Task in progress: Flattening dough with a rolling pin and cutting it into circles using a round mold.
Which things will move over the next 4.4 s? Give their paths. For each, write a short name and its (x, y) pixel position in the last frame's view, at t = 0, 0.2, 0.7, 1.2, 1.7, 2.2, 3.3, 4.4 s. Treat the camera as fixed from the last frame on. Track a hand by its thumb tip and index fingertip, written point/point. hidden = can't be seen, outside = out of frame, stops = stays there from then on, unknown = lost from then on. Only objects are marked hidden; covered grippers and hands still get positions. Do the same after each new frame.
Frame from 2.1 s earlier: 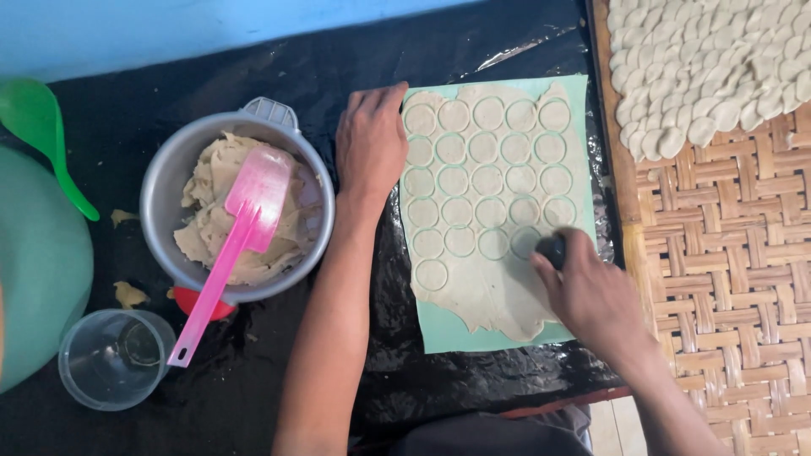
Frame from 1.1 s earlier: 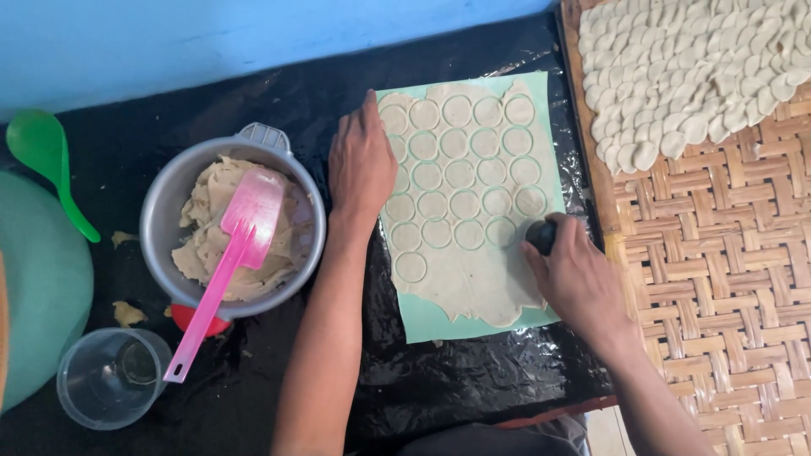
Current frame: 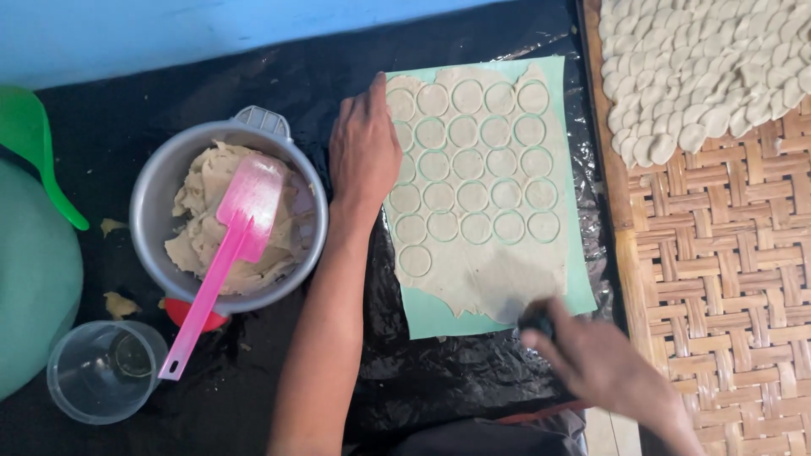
black round dough mold: (536, 319) (524, 338) (467, 257) (441, 245) (486, 246) (448, 272) (481, 240) (516, 241)
left hand: (387, 110)/(378, 74) (381, 109)/(374, 70) (385, 106)/(359, 66) (383, 108)/(360, 71) (385, 109)/(360, 73) (385, 110)/(363, 78) stops
right hand: (531, 319)/(549, 296) (514, 355)/(520, 319) (456, 274)/(483, 242) (430, 255)/(459, 232) (467, 257)/(498, 227) (434, 289)/(459, 261) (465, 252)/(498, 238) (504, 253)/(529, 226)

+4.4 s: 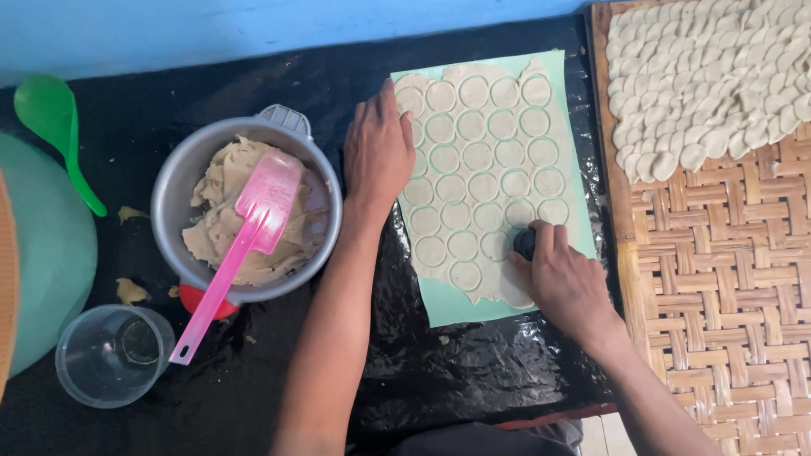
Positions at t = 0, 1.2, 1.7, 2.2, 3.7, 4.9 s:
black round dough mold: (525, 243) (565, 238) (569, 236) (499, 277) (536, 267) (590, 229)
left hand: (409, 115)/(388, 80) (415, 115)/(393, 77) (417, 114)/(394, 75) (414, 115)/(391, 77) (420, 117)/(395, 76) (425, 332)/(406, 313)
right hand: (513, 254)/(538, 229) (549, 248)/(579, 231) (551, 243)/(586, 233) (487, 291)/(511, 262) (522, 275)/(557, 268) (568, 242)/(606, 214)

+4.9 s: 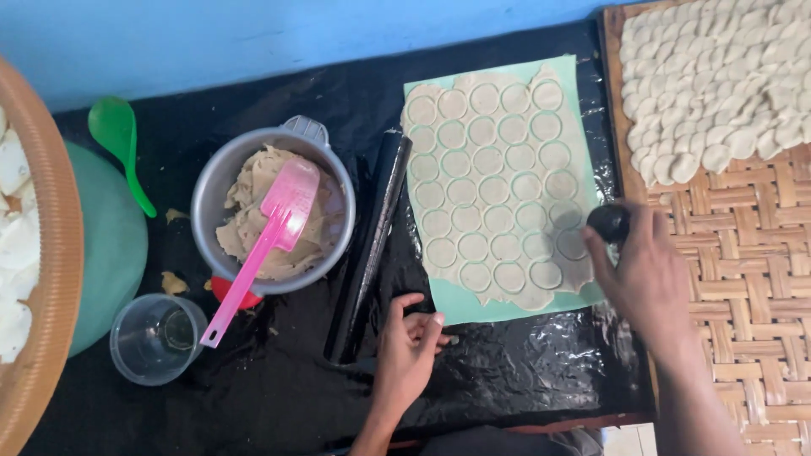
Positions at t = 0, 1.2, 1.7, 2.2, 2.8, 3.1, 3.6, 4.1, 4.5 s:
black round dough mold: (608, 223) (657, 183) stops
pink plastic spatula: (271, 234) (273, 241) (431, 316) (414, 328) (424, 322) (433, 318) (421, 316) (405, 295) (413, 283)
left hand: (440, 317)/(424, 299) (268, 283)/(259, 278) (411, 342)/(401, 353) (396, 360)/(387, 365) (410, 359)/(402, 355) (421, 350)/(410, 359) (413, 354)/(402, 354) (398, 326)/(388, 337) (399, 313)/(388, 313)
right hand: (585, 235)/(625, 209) (455, 326)/(438, 329) (460, 325)/(439, 335) stops

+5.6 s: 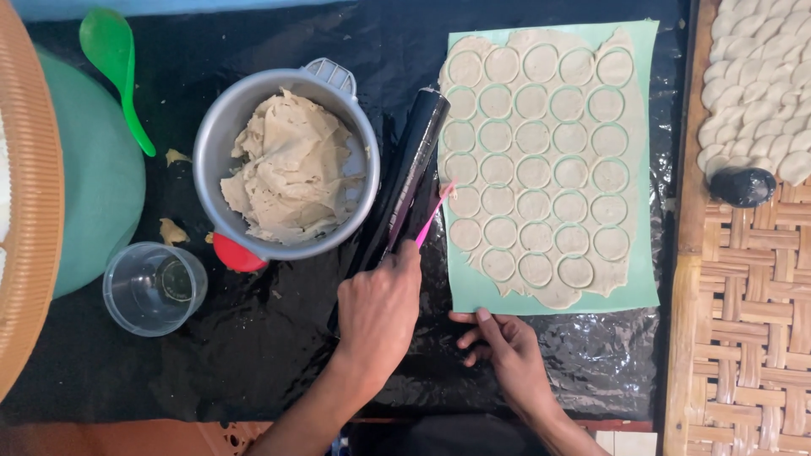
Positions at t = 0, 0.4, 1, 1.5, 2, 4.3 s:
pink plastic spatula: (430, 223) (422, 210) (423, 186) (434, 192) (428, 170) (430, 81)
left hand: (411, 265)/(406, 259) (416, 248)/(402, 256) (416, 228)/(406, 228) (426, 228)/(412, 228) (424, 205)/(410, 207) (435, 116)/(422, 126)
right hand: (482, 313)/(456, 320) (491, 316)/(465, 324) (499, 317)/(477, 324) (499, 314)/(477, 323) (500, 314)/(477, 321) outside/(659, 422)

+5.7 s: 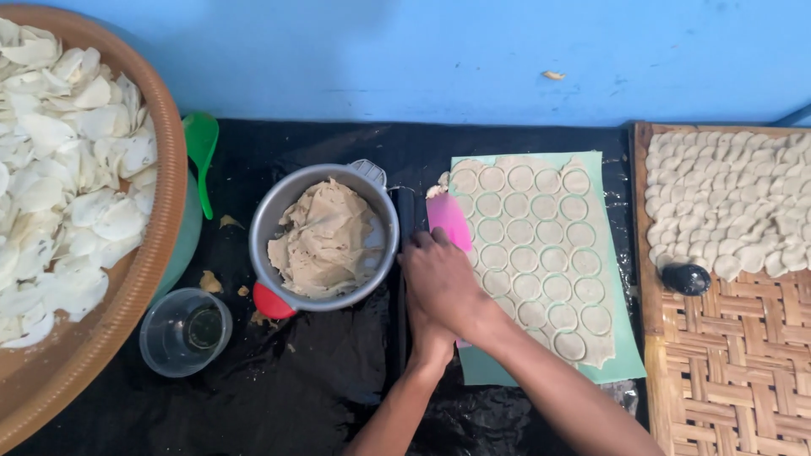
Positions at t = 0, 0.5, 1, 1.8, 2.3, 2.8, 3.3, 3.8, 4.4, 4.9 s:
pink plastic spatula: (452, 234) (445, 216) (451, 227) (454, 227) (453, 227) (450, 226) (442, 219) (342, 262) (427, 298) (668, 315)
green mat with flattened dough: (539, 263) (539, 263) (539, 263) (539, 263) (539, 263) (539, 263) (539, 263) (539, 263) (539, 263) (548, 250)
left hand: (452, 284)/(433, 261) (449, 236)/(448, 238) (454, 255)/(448, 247) (458, 257)/(451, 248) (459, 258)/(447, 244) (457, 258)/(442, 243) (456, 258)/(450, 243) (357, 319)/(340, 283) (426, 365)/(417, 344) (482, 302)/(457, 275)
right hand: (408, 264)/(414, 254) (505, 205)/(505, 197) (487, 167)/(481, 158) (487, 163)/(491, 157) (458, 153)/(456, 143) (439, 155)/(435, 154) (439, 169)/(430, 165) (386, 225)/(368, 202) (513, 329)/(507, 315) (635, 340)/(638, 334)

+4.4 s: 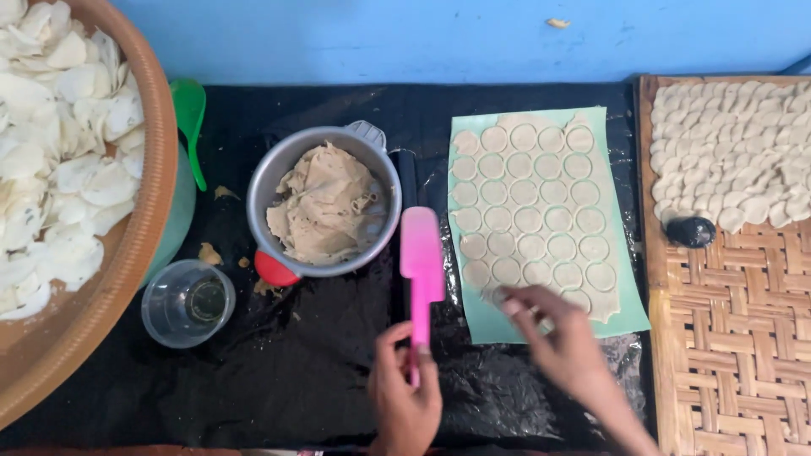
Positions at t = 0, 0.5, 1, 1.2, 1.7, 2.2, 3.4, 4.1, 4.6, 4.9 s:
black round dough mold: (691, 232) (691, 232) (691, 232) (691, 232) (714, 222) (770, 165) (770, 147) stops
pink plastic spatula: (421, 279) (666, 282) (676, 318) (706, 303) (711, 217) (741, 155) (593, 247) (584, 241) stops
green mat with flattened dough: (540, 222) (544, 226) (543, 232) (544, 230) (552, 228) (570, 237) (573, 275) stops
left hand: (423, 347)/(413, 326) (477, 280)/(451, 255) (466, 229)/(456, 231) (460, 222)/(466, 223) (468, 227)/(481, 218) (475, 217)/(489, 214) (471, 224)/(501, 214) stops
right hand: (510, 305)/(504, 291) (633, 310)/(636, 304) (650, 336)/(658, 362) (679, 314)/(685, 323) (681, 228)/(721, 221) (726, 171)/(761, 167) (603, 286)/(604, 276) (596, 284)/(600, 267) (602, 275)/(603, 261) (601, 274)/(602, 262)

